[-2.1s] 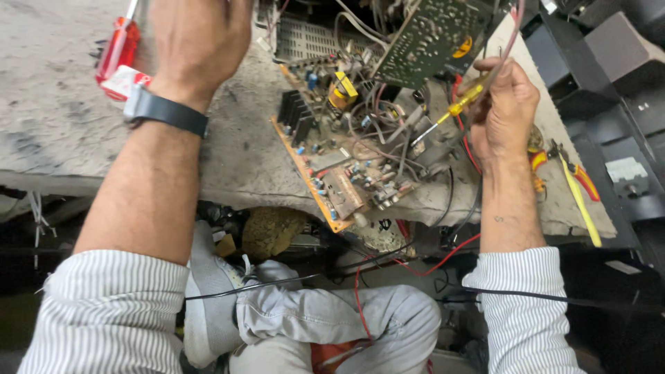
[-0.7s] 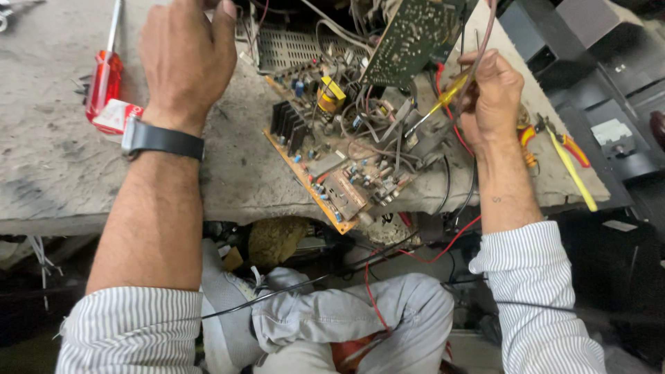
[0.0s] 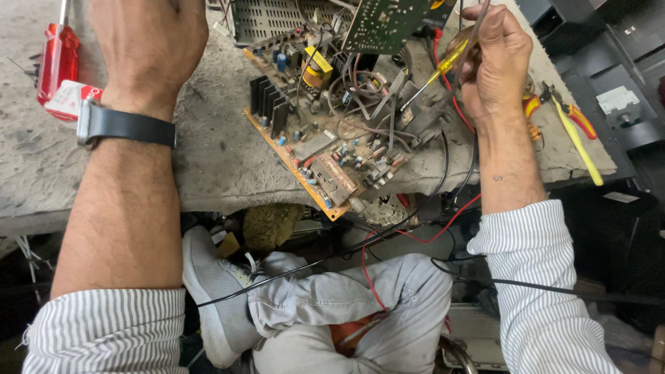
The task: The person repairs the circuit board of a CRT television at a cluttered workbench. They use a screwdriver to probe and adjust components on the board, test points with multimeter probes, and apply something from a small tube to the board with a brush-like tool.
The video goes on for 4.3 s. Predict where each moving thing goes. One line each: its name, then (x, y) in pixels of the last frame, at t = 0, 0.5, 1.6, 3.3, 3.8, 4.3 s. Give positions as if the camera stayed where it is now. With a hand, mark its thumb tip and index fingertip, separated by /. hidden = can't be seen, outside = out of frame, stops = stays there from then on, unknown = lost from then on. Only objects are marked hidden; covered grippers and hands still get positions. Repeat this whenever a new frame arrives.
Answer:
yellow tester screwdriver: (435, 76) (438, 72) (439, 61) hidden hidden (505, 130)
grey multimeter probe with red tip and lead: (361, 331) (361, 331) (361, 331) (361, 331) (362, 329) (578, 263)
right hand: (498, 18)/(468, 27) (502, 17)/(471, 20) (493, 15)/(466, 13) (467, 276)/(468, 278) (369, 314)/(377, 320) (617, 235)/(596, 227)

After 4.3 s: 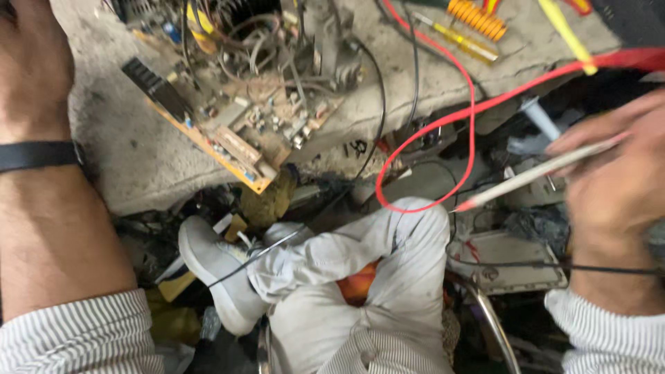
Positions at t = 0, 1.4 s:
grey multimeter probe with red tip and lead: (540, 171) outside
right hand: (595, 126)/(571, 123) outside

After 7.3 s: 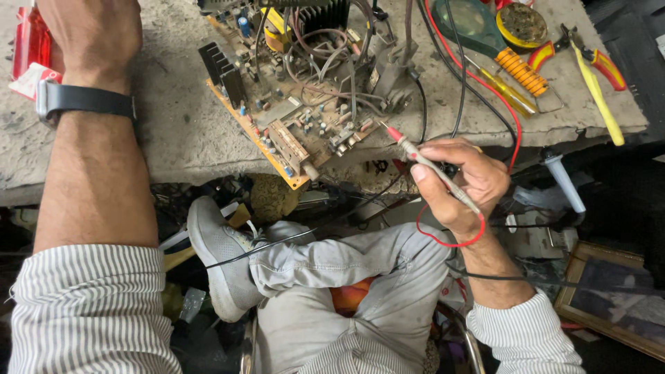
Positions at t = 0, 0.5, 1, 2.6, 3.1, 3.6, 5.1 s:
grey multimeter probe with red tip and lead: (428, 166) (438, 148) (437, 137) (450, 150) (443, 152) (439, 151) (429, 161)
right hand: (421, 167)/(429, 153) (426, 143)/(428, 131) (421, 136)/(419, 128) (434, 143)/(435, 133) (427, 146)/(427, 137) (426, 145)/(427, 138) (416, 156)/(418, 145)

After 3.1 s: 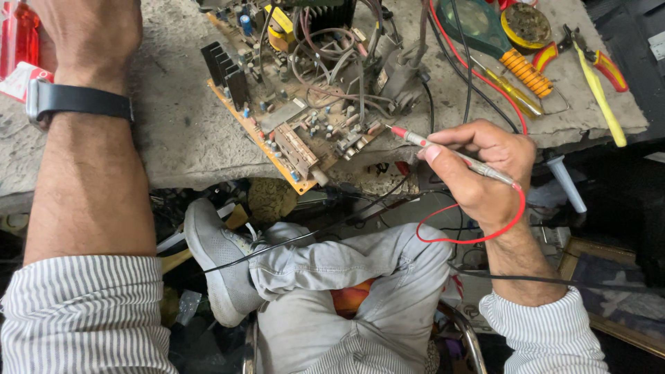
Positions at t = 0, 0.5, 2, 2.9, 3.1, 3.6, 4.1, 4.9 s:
grey multimeter probe with red tip and lead: (451, 155) (446, 153) (437, 164) (437, 162) (439, 161) (437, 161) (439, 166) (451, 162)
right hand: (435, 148)/(435, 139) (434, 148)/(435, 140) (423, 159)/(426, 148) (426, 159)/(429, 147) (426, 158)/(429, 146) (426, 158)/(429, 145) (423, 163)/(432, 151) (432, 154)/(446, 141)

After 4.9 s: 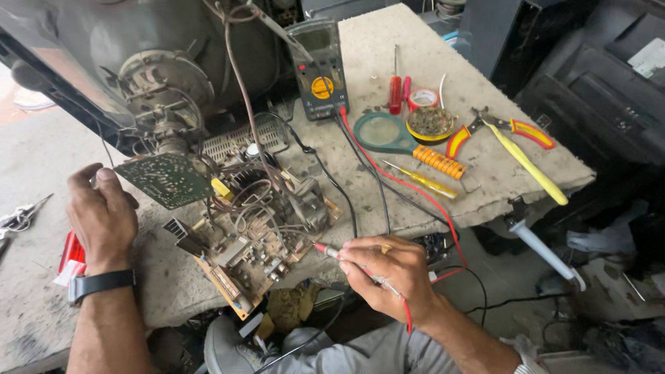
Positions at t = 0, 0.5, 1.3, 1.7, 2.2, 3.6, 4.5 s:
grey multimeter probe with red tip and lead: (359, 269) (360, 267) (358, 262) (363, 258) (399, 255) (258, 225) (245, 211)
left hand: (104, 169)/(100, 171) (102, 172)/(100, 171) (105, 175)/(104, 171) (105, 165)/(96, 163) (114, 160)/(104, 160) (108, 161)/(89, 158) (106, 162)/(91, 159)
right hand: (345, 264)/(346, 253) (345, 263)/(347, 253) (348, 261)/(347, 250) (355, 254)/(352, 244) (392, 250)/(383, 244) (254, 233)/(249, 206) (238, 216)/(234, 198)

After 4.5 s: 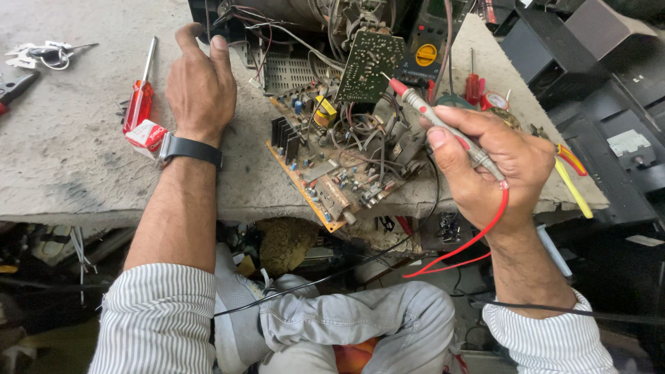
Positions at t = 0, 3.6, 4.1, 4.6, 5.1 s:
grey multimeter probe with red tip and lead: (447, 130) hidden hidden (428, 68) (511, 145)
left hand: (219, 38)/(196, 29) (28, 280)/(1, 289) outside (9, 301)/outside (98, 172)/(47, 159)

